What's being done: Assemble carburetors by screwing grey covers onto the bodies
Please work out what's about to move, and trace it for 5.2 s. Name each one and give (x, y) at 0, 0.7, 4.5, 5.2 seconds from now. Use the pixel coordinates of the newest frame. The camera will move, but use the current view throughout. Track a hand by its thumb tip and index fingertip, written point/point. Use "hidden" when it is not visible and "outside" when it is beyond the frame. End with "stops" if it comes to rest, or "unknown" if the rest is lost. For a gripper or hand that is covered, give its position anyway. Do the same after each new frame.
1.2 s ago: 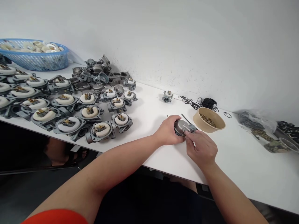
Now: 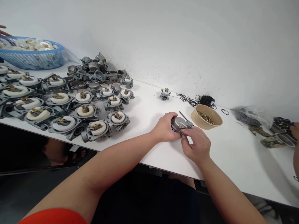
carburetor with grey cover: (179, 124) (179, 125) (181, 132) (185, 134)
left hand: (182, 135)/(179, 117) (181, 135)/(177, 117) (185, 149)/(183, 123) (179, 141)/(189, 121)
right hand: (186, 135)/(182, 132) (207, 114)/(206, 110) (182, 118)/(184, 118) (183, 124)/(187, 123)

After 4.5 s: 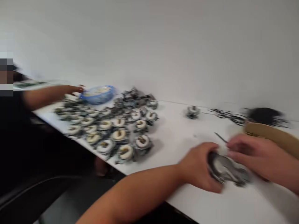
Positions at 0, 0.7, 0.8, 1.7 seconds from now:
carburetor with grey cover: (226, 169) (233, 175) stops
left hand: (238, 202)/(228, 155) (224, 184)/(235, 155) stops
right hand: (223, 148)/(227, 147) (225, 159)/(234, 157) (224, 157)/(235, 156) (225, 157)/(232, 156)

